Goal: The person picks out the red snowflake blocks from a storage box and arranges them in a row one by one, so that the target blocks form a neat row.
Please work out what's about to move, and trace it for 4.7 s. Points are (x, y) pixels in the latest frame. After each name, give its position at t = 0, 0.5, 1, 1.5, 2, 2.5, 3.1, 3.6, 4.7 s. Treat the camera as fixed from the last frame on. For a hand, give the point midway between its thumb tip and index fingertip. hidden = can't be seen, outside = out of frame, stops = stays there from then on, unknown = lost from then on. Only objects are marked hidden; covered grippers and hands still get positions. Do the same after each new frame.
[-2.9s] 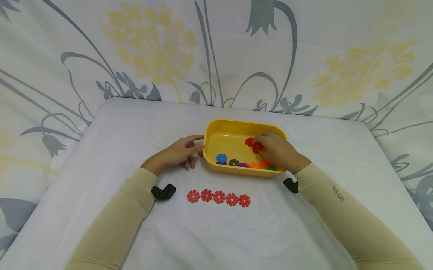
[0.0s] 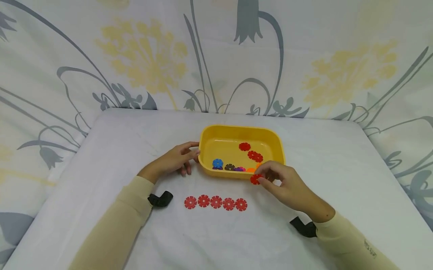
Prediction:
red snowflake block: (256, 179) (250, 197) (253, 204) stops
right hand: (258, 178) (251, 196) (253, 202) (252, 203) (252, 203) (255, 196) (254, 146) (254, 147) (253, 150)

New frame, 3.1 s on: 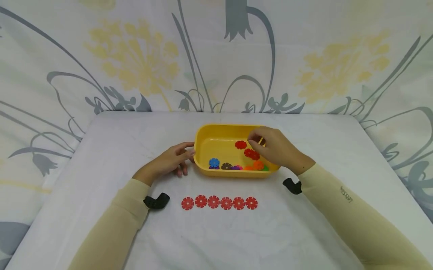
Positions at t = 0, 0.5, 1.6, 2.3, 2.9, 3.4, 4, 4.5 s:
red snowflake block: (242, 145) (242, 145) (242, 145) (242, 145) (242, 145) (242, 146) (242, 139) (258, 182)
right hand: (250, 144) (250, 145) (249, 148) (250, 148) (244, 149) (243, 149) (244, 144) (258, 182)

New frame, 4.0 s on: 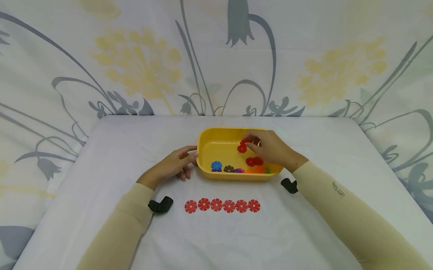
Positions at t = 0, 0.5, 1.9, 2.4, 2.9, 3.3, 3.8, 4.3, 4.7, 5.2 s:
red snowflake block: (244, 143) (261, 185) (265, 204) stops
red snowflake block: (250, 161) (250, 161) (250, 161) (249, 161) (249, 161) (248, 162) (258, 161) (276, 198) (278, 203) (278, 204)
right hand: (246, 147) (261, 185) (254, 163) (247, 161) (249, 163) (249, 163) (261, 162) (277, 195) (277, 201) (277, 196)

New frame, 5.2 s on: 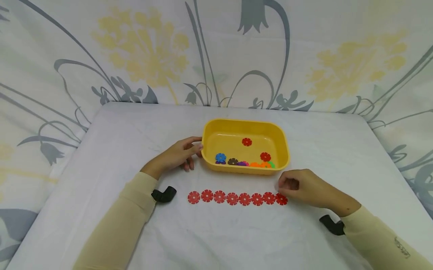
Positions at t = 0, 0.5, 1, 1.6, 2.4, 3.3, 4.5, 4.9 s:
red snowflake block: (265, 157) (265, 157) (264, 155) (264, 155) (267, 151) (274, 152) (290, 191) (290, 191)
right hand: (281, 191) (264, 156) (258, 155) (257, 157) (259, 154) (270, 145) (286, 183) (285, 156)

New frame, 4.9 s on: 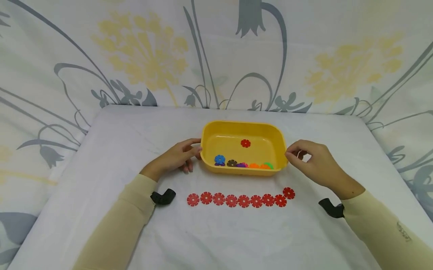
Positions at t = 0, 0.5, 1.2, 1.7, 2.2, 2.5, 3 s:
red snowflake block: (246, 143) (246, 143) (245, 143) (247, 149) (249, 146) (273, 154) (284, 184)
right hand: (284, 158) (254, 140) (247, 146) (248, 151) (251, 146) (273, 154) (285, 183)

